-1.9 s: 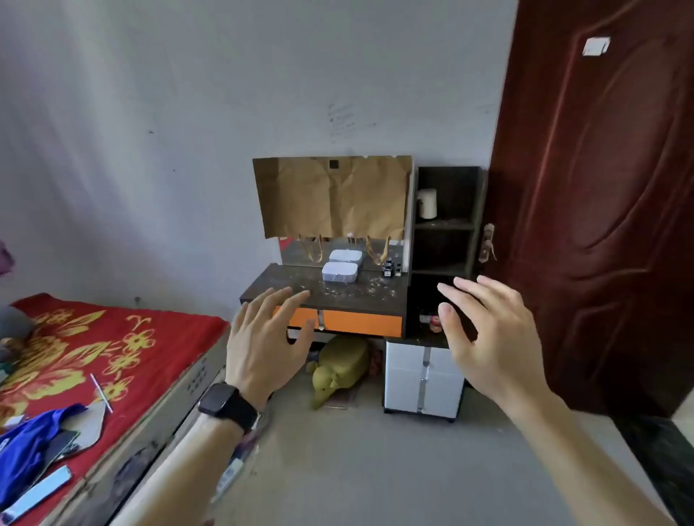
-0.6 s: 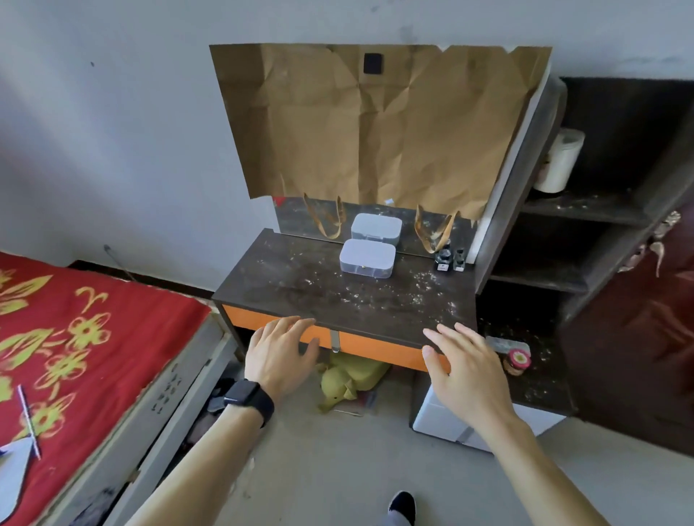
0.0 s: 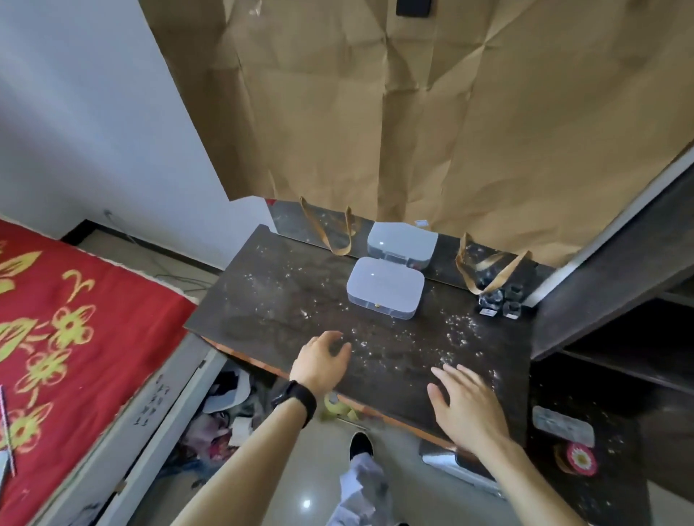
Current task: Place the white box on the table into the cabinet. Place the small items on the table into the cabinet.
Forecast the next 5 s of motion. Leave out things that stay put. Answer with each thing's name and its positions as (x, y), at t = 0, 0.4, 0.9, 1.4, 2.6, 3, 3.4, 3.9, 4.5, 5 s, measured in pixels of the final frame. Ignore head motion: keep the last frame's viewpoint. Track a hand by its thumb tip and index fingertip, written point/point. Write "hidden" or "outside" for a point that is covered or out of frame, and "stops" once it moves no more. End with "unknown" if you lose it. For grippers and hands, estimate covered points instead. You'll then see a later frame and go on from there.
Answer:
white plastic box: (385, 287) (385, 287) (384, 284) (381, 287) (585, 418) (677, 384) (657, 354) (632, 333) stops
left hand: (348, 344)/(342, 336) (378, 292)/(376, 309) (378, 289)/(379, 304) (376, 295)/(342, 292) (550, 418)/(528, 396) (653, 361)/(614, 294) (673, 372)/(628, 300) (596, 349)/(642, 298) (611, 363)/(647, 303) (579, 465)/(576, 425)
right hand: (431, 382)/(433, 364) (416, 333)/(427, 314) (411, 336)/(423, 318) (409, 315)/(423, 311) (635, 465)/(639, 452) outside (692, 384)/outside (622, 402)/(655, 358) (638, 390)/(650, 347) (599, 492)/(619, 459)

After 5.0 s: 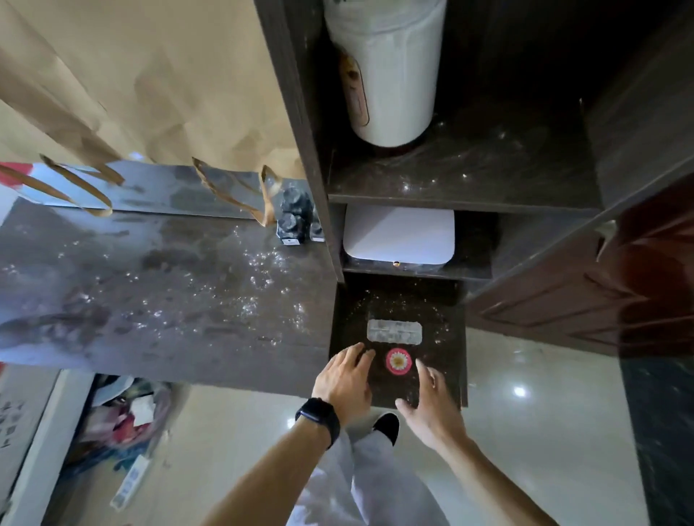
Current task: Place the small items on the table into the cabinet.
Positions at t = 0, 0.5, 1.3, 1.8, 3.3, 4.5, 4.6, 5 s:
small clear plastic case: (395, 332) (401, 331) (364, 266) (368, 241) (357, 241) stops
small jar with pink flower lid: (398, 361) (401, 366) (445, 283) (408, 234) (397, 232) stops
larger black ink bottle: (290, 228) (290, 228) (290, 228) (290, 228) (290, 228) (200, 282) (186, 286) (218, 295)
small clear bottle with black cap: (317, 231) (317, 231) (317, 231) (317, 231) (317, 231) (316, 230) (311, 241) (295, 287)
left hand: (367, 380)/(372, 340) (378, 338)/(379, 319) (384, 292)/(359, 284) (380, 261)/(358, 267) (342, 278)/(340, 288) (216, 284)/(202, 275) (200, 288)/(187, 280) (236, 300)/(217, 291)
right hand: (396, 395)/(421, 357) (398, 379)/(400, 346) (423, 295)/(451, 259) (396, 250)/(423, 213) (390, 298)/(402, 269) (301, 233)/(324, 234) (300, 241)/(321, 244) (285, 295)/(297, 305)

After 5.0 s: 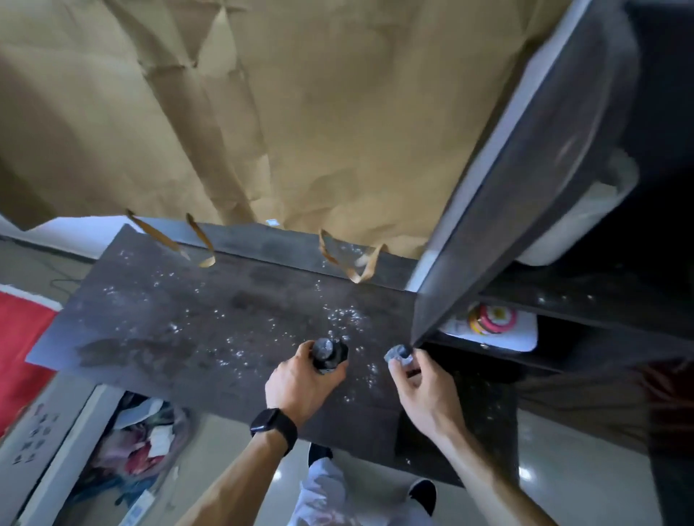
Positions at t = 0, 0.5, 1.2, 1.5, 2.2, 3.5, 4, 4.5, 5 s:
larger black ink bottle: (329, 352) (536, 384) (590, 336) (576, 335) (576, 329) stops
small clear bottle with black cap: (400, 356) (617, 405) (693, 473) outside (670, 471) (550, 348) (555, 342) (561, 340) (562, 343)
left hand: (347, 361)/(322, 346) (558, 400)/(503, 360) (608, 356)/(552, 326) (588, 352)/(539, 326) (574, 371)/(573, 327) (516, 330)/(478, 301) stops
right hand: (392, 363)/(404, 375) (605, 412)/(613, 423) (681, 472)/(677, 463) (686, 500)/(686, 495) (659, 476)/(655, 468) (541, 351)/(565, 362) (524, 398)/(552, 359) (536, 375)/(556, 337) (536, 378)/(553, 340)

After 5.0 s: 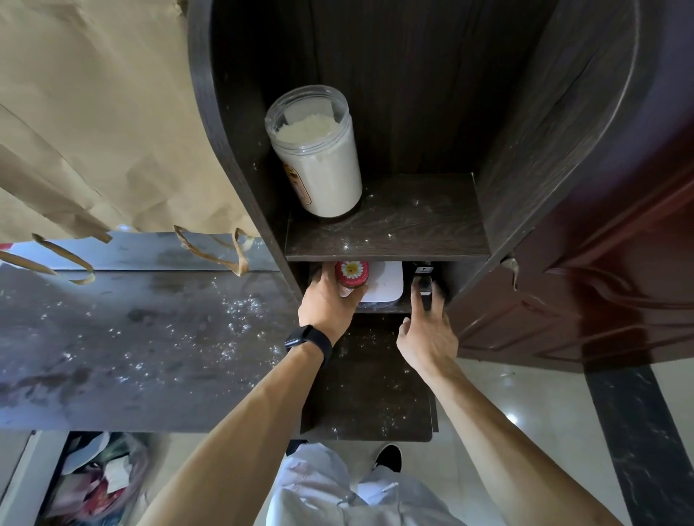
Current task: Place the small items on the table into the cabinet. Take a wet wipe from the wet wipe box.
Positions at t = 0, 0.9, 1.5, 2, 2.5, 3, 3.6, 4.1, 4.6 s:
left hand: (367, 284)/(338, 262) (354, 308)/(331, 278) (410, 498)/(422, 457) outside outside outside outside outside outside
right hand: (407, 323)/(415, 284) (413, 330)/(419, 296) outside outside unknown

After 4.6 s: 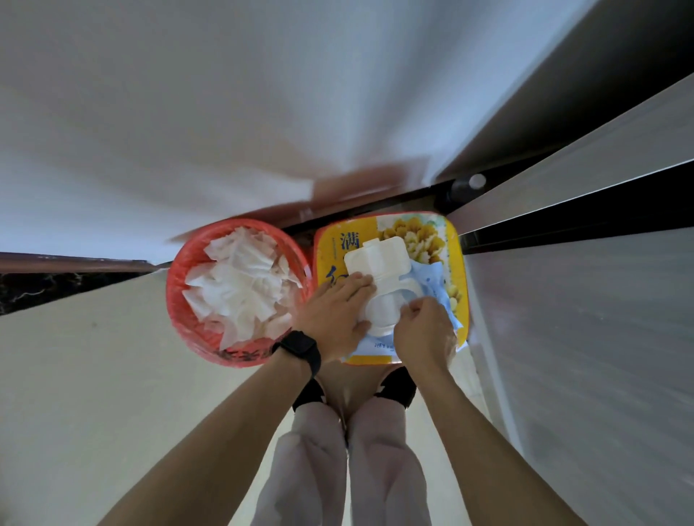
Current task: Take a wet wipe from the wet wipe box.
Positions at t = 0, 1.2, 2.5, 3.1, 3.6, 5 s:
blue wet wipe pack with flip lid: (390, 309) (389, 311) (404, 319) (406, 315) (403, 316) (394, 314)
white wet wipe: hidden hidden (417, 313) (452, 360) (433, 421) (443, 408)
left hand: (368, 316)/(375, 280) (381, 323)/(383, 285) (381, 328)/(388, 291) (379, 330)/(386, 295) (382, 348)/(403, 321) (371, 362)/(394, 330)
right hand: (410, 305)/(407, 309) (400, 320)/(398, 317) (436, 317)/(437, 321) (560, 345)/(559, 351) (472, 377)/(477, 389) (472, 365)/(475, 370)

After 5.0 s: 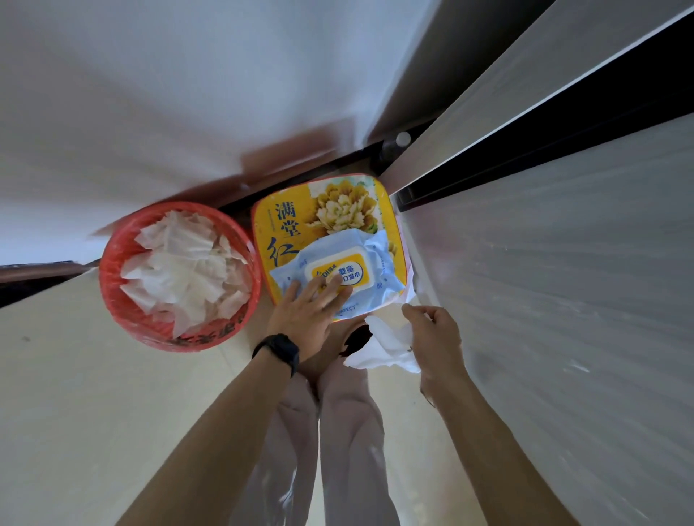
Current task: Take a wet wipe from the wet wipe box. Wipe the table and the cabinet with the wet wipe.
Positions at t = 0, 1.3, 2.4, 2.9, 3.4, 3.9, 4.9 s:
blue wet wipe pack with flip lid: (337, 274) (327, 365) (327, 365) (327, 365) (327, 365) hidden hidden

